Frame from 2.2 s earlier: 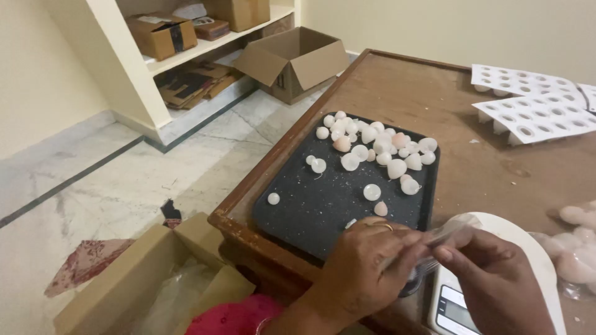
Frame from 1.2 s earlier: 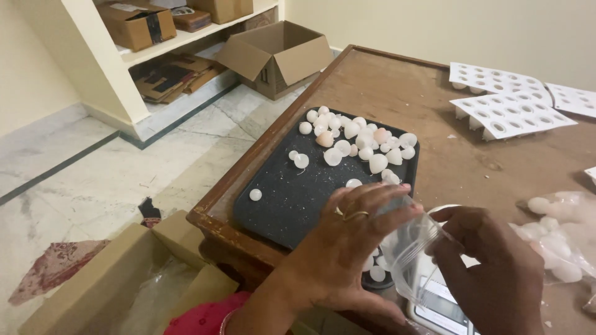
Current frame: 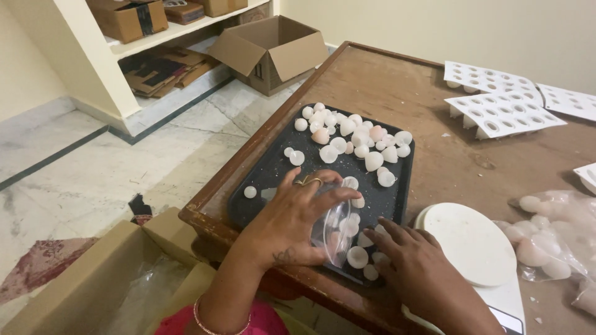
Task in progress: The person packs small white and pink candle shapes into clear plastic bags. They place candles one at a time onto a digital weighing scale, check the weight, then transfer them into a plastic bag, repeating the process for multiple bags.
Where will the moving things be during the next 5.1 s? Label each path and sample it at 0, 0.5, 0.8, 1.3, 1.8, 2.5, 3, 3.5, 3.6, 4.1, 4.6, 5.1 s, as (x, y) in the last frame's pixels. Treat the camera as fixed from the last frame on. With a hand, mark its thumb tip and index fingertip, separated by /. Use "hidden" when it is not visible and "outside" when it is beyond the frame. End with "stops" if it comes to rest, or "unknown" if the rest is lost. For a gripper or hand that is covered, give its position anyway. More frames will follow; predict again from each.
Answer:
clear plastic zip bag: (328, 221) (330, 222) (331, 219) (320, 213) (307, 211) (305, 214) (319, 217) (337, 223) stops
small white candle: (366, 239) (380, 253) (415, 250) (472, 245) stops
pale pink candle: (348, 227) (348, 227) (348, 227) (348, 227) hidden hidden hidden hidden (512, 246) (509, 260) (499, 256) (499, 256)
white cone candle: (350, 183) (350, 183) (350, 183) (350, 183) (365, 199) (391, 224) (515, 245) (525, 252) (527, 253) (537, 261) (558, 261) (556, 251)
left hand: (337, 248)/(356, 192) (344, 249)/(356, 189) (344, 248)/(355, 188) (341, 245)/(343, 182) (321, 237)/(323, 173) (325, 244)/(323, 176) (336, 243)/(337, 184) (347, 240)/(358, 193) (352, 238)/(357, 191) (357, 245)/(350, 188) (359, 246)/(353, 191) (358, 248)/(352, 193)
right hand: (381, 263)/(366, 225) (389, 266)/(370, 243) (468, 246)/(454, 218) (474, 253)/(465, 221) (340, 198)/(338, 185) (379, 237)/(381, 213) (507, 245)/(505, 227) (500, 247)/(502, 239) (511, 242)/(505, 235) (517, 270)/(521, 249) (534, 266)/(535, 240) (546, 259)/(550, 237)

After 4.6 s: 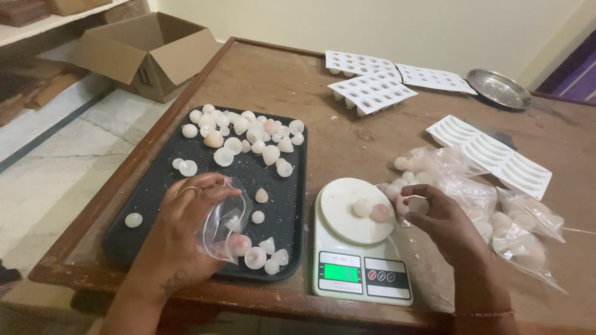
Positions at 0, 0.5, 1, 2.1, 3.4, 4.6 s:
clear plastic zip bag: (223, 223) (225, 226) (224, 224) (211, 221) stops
white cone candle: (418, 206) (416, 198) (388, 230) hidden (383, 232) (383, 232)
pink-tipped white candle: (255, 258) (255, 258) (255, 258) (329, 216) (360, 225) (360, 225)
pink cone candle: (240, 245) (240, 245) (240, 245) (240, 245) (344, 200) (350, 203)
white cone candle: (271, 154) (271, 154) (271, 154) (271, 154) (271, 154) (359, 180)
left hand: (252, 243)/(235, 189) (253, 244)/(236, 191) (251, 244)/(234, 191) (227, 233)/(220, 189) stops
right hand: (404, 214)/(403, 193) (410, 207)/(411, 188) (382, 238)/(387, 221) (321, 228)/(326, 207) (333, 207)/(336, 193) (361, 186)/(353, 169)

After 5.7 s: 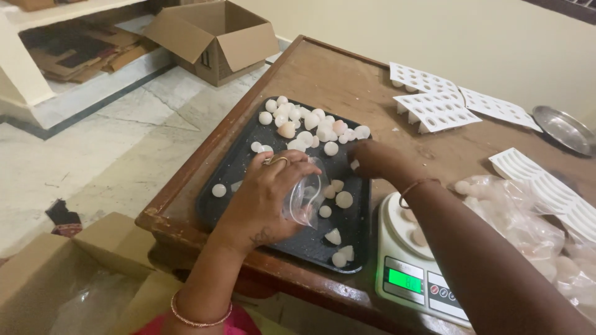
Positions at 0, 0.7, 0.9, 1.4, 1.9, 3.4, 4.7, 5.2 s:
clear plastic zip bag: (304, 195) (317, 206) (318, 204) (319, 207) stops
white cone candle: (355, 163) (454, 211) (457, 213) (456, 212) (454, 212) (442, 212) stops
left hand: (310, 208)/(316, 171) (327, 217)/(333, 181) (325, 216)/(332, 180) (326, 219)/(334, 184) (326, 221)/(334, 186) stops
right hand: (359, 171)/(352, 164) (451, 213)/(449, 204) (453, 216)/(452, 205) (456, 212)/(450, 203) (464, 210)/(461, 197) (466, 218)/(466, 212) (460, 234)/(459, 219) (465, 232)/(461, 220)

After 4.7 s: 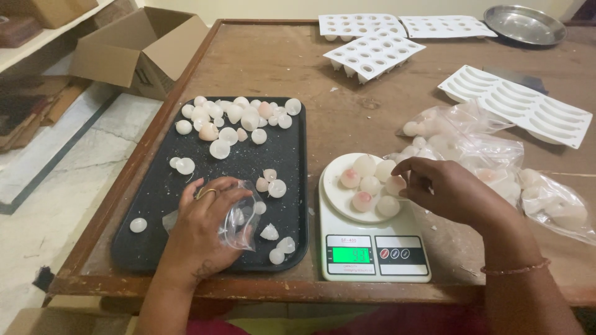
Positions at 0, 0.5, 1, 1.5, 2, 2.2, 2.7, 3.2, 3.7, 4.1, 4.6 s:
clear plastic zip bag: (238, 221) (238, 221) (238, 221) (227, 232) (251, 236) (257, 236) (257, 245) (266, 227) (269, 230) (272, 229) (276, 230)
left hand: (252, 230)/(247, 193) (251, 230)/(247, 193) (253, 231)/(247, 193) (243, 253)/(247, 185) (272, 254)/(262, 192) (277, 256)/(266, 192) (278, 260)/(264, 187) (279, 254)/(263, 180) (281, 256)/(268, 183) (282, 254)/(270, 184) (286, 249)/(273, 187)
right hand: (401, 192)/(399, 176) (407, 187)/(402, 175) (418, 160)/(419, 143) (420, 157)/(423, 139) (351, 209)/(352, 190) (352, 216)/(356, 194) (267, 247)/(267, 229) (307, 229)/(295, 229) (384, 214)/(392, 194) (355, 215)/(355, 194) (410, 159)/(411, 141)

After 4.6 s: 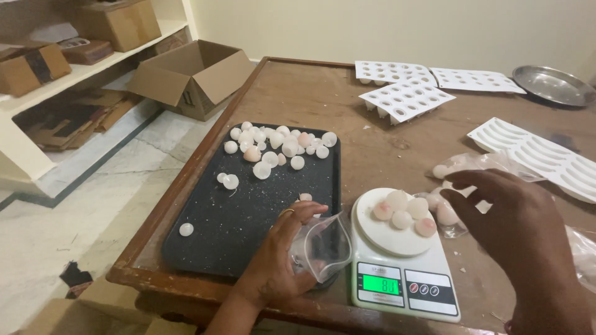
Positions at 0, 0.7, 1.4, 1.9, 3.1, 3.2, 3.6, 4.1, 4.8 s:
small white candle: (401, 220) (401, 220) (401, 220) (401, 220) (363, 236) (359, 237) (324, 251) (324, 250) hidden
pale pink candle: (426, 226) (401, 225) (317, 251) (317, 250) (319, 254) (318, 253) hidden hidden hidden
pink cone candle: (383, 210) (383, 210) (383, 210) (383, 210) (383, 210) (383, 210) (383, 210) (385, 213) (350, 223)
left hand: (328, 267)/(322, 208) (327, 270)/(321, 207) (321, 264)/(320, 206) (322, 266)/(320, 208) (322, 265)/(326, 229) (324, 263)/(327, 228) (320, 269)/(327, 230) (319, 269)/(326, 229) (320, 262)/(318, 218)
right hand: (450, 197)/(451, 180) (397, 239)/(401, 213) (431, 208)/(427, 183) (410, 217)/(412, 192) (384, 242)/(386, 222) (362, 254)/(363, 230) (409, 201)/(410, 181) (383, 223)/(377, 200) (348, 240)/(347, 210)

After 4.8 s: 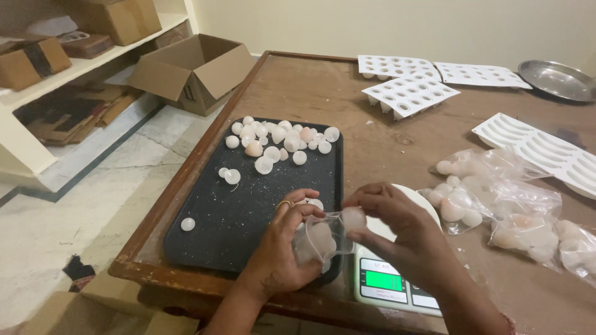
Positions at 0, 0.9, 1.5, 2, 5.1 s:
clear plastic zip bag: (321, 238) (304, 243) (329, 235) (307, 237) (486, 171)
left hand: (322, 258)/(320, 214) (295, 248)/(305, 200) (321, 224)/(314, 207) (285, 205)/(294, 207) outside
right hand: (351, 236)/(349, 206) (341, 250)/(341, 240) (357, 233)/(364, 223) (363, 233)/(361, 219) outside

